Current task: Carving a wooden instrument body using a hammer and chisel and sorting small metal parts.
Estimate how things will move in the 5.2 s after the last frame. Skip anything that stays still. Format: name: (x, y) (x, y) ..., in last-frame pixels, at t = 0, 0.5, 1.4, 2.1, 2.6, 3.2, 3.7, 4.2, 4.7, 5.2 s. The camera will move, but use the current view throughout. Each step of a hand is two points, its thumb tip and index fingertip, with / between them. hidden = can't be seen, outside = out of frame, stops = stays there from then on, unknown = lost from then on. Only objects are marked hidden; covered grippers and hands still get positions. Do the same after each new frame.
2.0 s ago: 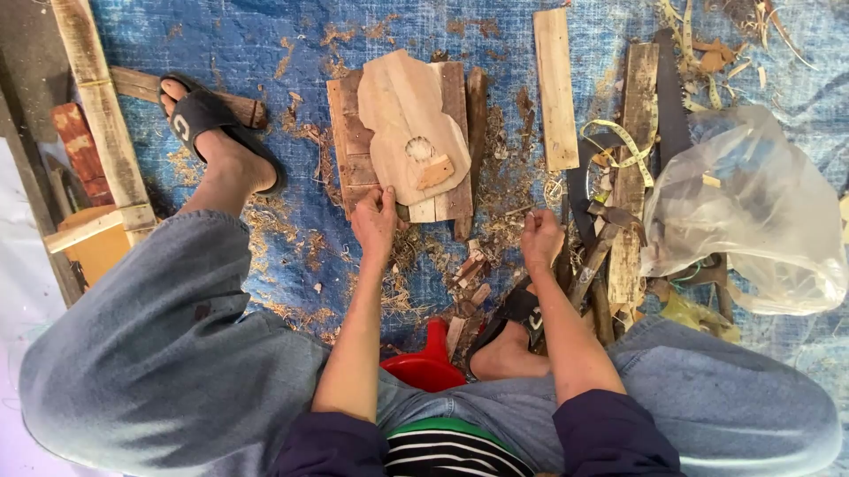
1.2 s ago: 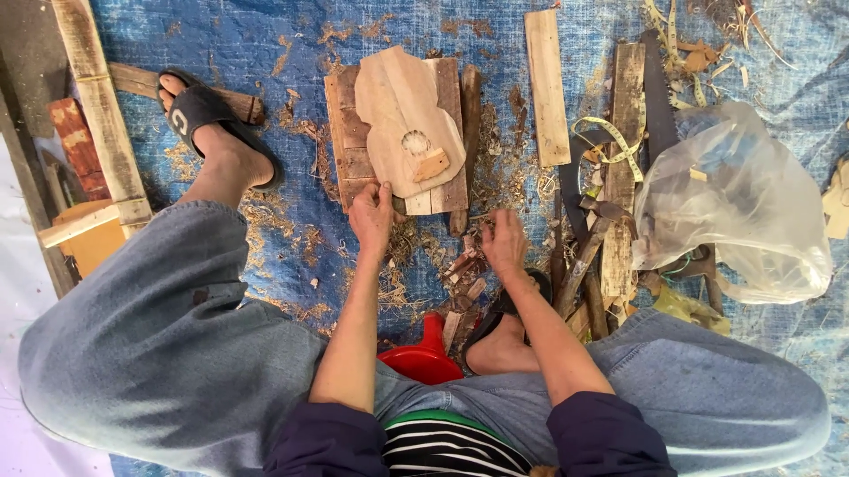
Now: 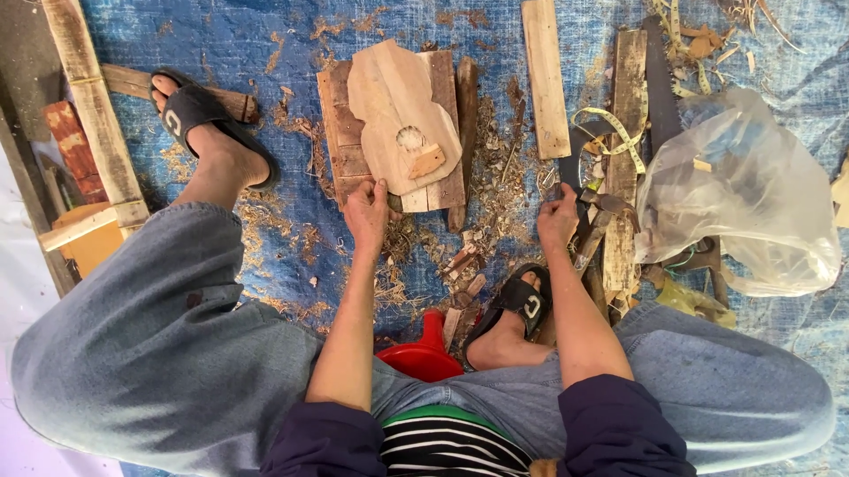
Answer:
left hand: (386, 181)/(393, 198) (385, 180)/(393, 197) (385, 181)/(394, 197) (385, 183)/(385, 187) (411, 191)/(415, 164) (420, 201)/(411, 168) (419, 205)/(409, 170) (421, 204)/(411, 169) (420, 203)/(411, 167) (415, 173)/(406, 174)
right hand: (546, 205)/(558, 186) (548, 200)/(553, 173) (536, 208)/(549, 207) (434, 173)/(460, 149) (479, 189)/(486, 179) (445, 265)/(469, 230) (501, 242)/(501, 240) (521, 237)/(529, 226) (517, 228)/(514, 231) (506, 231)/(504, 225)

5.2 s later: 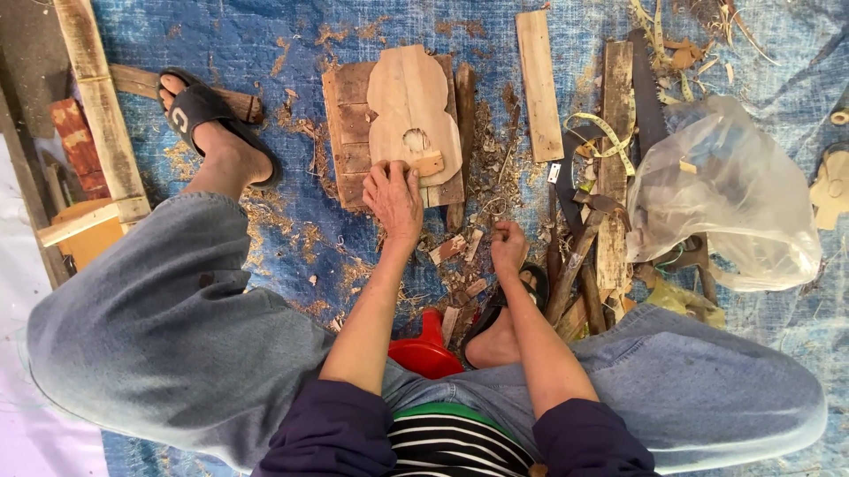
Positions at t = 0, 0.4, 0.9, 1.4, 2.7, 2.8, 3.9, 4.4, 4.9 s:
guitar-shaped wooden body: (413, 117) (412, 117) (415, 119) (420, 109) (436, 66) (435, 65) (454, 72) (447, 104) (451, 140)
left hand: (414, 172)/(405, 173) (420, 168)/(404, 175) (395, 163)/(370, 161) (411, 162)/(409, 163) (477, 196)/(438, 135) (479, 195)/(440, 139) (474, 205)/(447, 153) (465, 185)/(443, 154) (446, 172)/(441, 169)
right hand: (501, 233)/(499, 226) (495, 226)/(492, 217) (458, 175)/(460, 160) (473, 169)/(466, 167) (485, 171)/(480, 166) (488, 170)/(486, 154) (517, 162)/(513, 138) (513, 158)/(498, 145) (515, 154)/(492, 148)

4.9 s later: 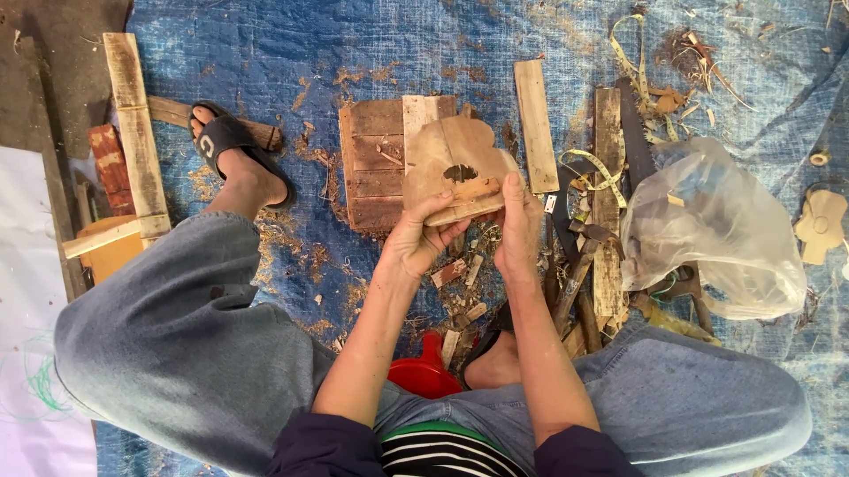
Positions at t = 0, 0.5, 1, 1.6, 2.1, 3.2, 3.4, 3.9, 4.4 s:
guitar-shaped wooden body: (458, 167) (456, 159) (554, 227) (559, 231) (559, 231) (559, 230) (556, 230) (554, 232) (454, 149)
left hand: (453, 194)/(448, 193) (455, 196)/(450, 193) (479, 217)/(496, 201) (479, 220)/(490, 218) (473, 224)/(479, 221) (475, 223)/(480, 217) (474, 222)/(478, 217) (470, 222)/(474, 213) (460, 209)/(446, 199)
right hand: (516, 180)/(495, 175) (510, 177)/(492, 177) (544, 169)/(502, 146) (545, 182)/(510, 151) (545, 179)/(523, 145) (544, 183)/(523, 163) (540, 185)/(520, 169) (534, 183)/(516, 175) (500, 188)/(498, 184)

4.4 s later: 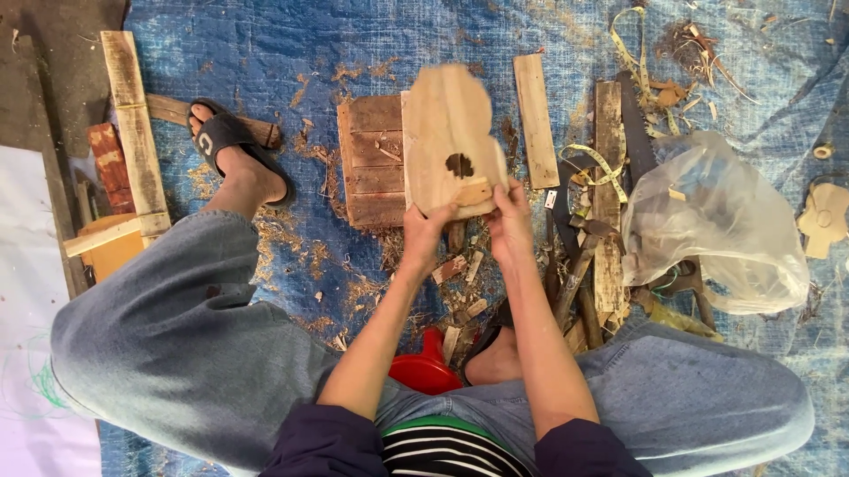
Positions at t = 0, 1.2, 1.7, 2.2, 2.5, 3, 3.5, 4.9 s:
guitar-shaped wooden body: (452, 143) (415, 142) stops
small clear plastic bag: hidden hidden hidden hidden (752, 426) (734, 403) (789, 370) (560, 269)
left hand: (459, 204)/(445, 194) (429, 208)/(434, 195) (431, 220)/(432, 190) (431, 211)/(430, 188) (434, 209)/(433, 187) (433, 214)/(433, 190) (428, 213)/(431, 190) (527, 217)/(519, 192)
right hand: (499, 182)/(498, 178) (483, 191)/(487, 190) (621, 220)/(634, 219) (720, 213)/(742, 197) (732, 254)/(723, 254) (687, 381)/(774, 395) (803, 338)/(817, 366) (544, 192)/(541, 225)

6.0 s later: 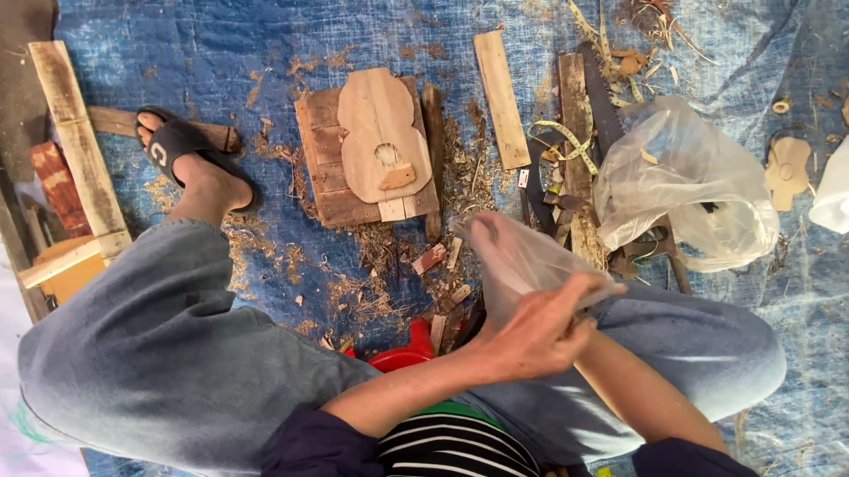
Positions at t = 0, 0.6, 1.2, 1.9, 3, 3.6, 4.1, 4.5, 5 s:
small clear plastic bag: (528, 272) (509, 251) (488, 244) (487, 250) (474, 239) (471, 239) (458, 242) stops
bunch of small metal nails: hidden hidden (486, 240) (478, 254) (478, 246) (457, 246) (460, 247) (459, 244) (470, 247)
left hand: (584, 324)/(603, 293) (556, 261)/(571, 241) (460, 204)/(464, 188) (480, 212)/(480, 210) (466, 217)/(487, 226) (450, 222)/(466, 226) (468, 218)/(475, 238) (464, 215)/(472, 233) (482, 217)/(484, 238)
right hand: (469, 242)/(466, 232) (499, 216)/(489, 219) (509, 220)/(490, 224) (489, 233)/(482, 235) (479, 228)/(486, 219) (486, 234)/(487, 215) (505, 218)/(503, 211) (491, 227)/(488, 232) (513, 212)/(508, 213)

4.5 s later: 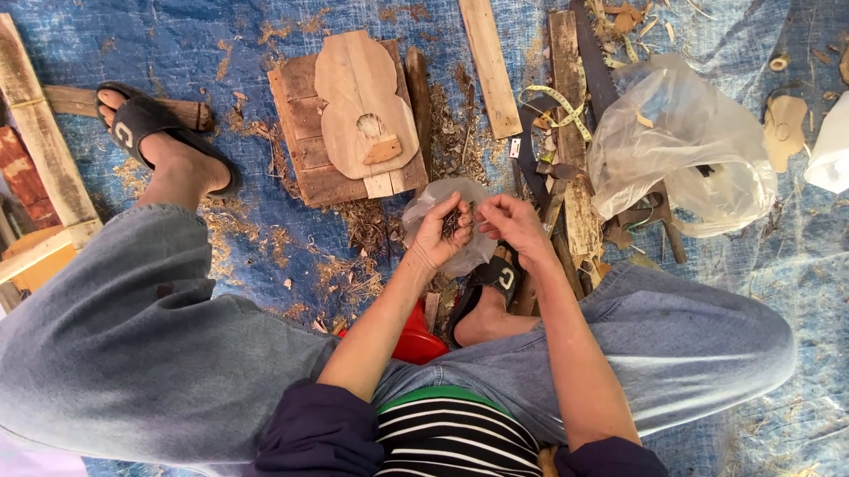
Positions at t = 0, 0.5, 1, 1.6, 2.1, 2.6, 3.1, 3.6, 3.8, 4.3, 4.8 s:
bunch of small metal nails: (451, 223) (462, 226) (459, 213) (478, 212) (486, 221) (492, 228) (494, 233) (493, 239) (496, 240) (483, 228) (485, 232)
left hand: (456, 192)/(464, 210) (474, 193)/(477, 216) (457, 175)/(477, 188) (458, 166)/(512, 158) (467, 172)/(527, 152) (479, 186)/(534, 153) (488, 195)/(536, 155) (493, 202)/(530, 168) (492, 203)/(532, 170) (478, 192)/(515, 159) (482, 192)/(522, 157)
right hand: (484, 204)/(481, 209) (507, 187)/(501, 188) (504, 197)/(504, 201) (542, 195)/(534, 191) (489, 263)/(477, 229) (532, 254)/(516, 214) (513, 218)/(516, 208) (508, 222)/(512, 218) (519, 224)/(517, 221) (559, 210)/(555, 213) (559, 216)/(560, 201)

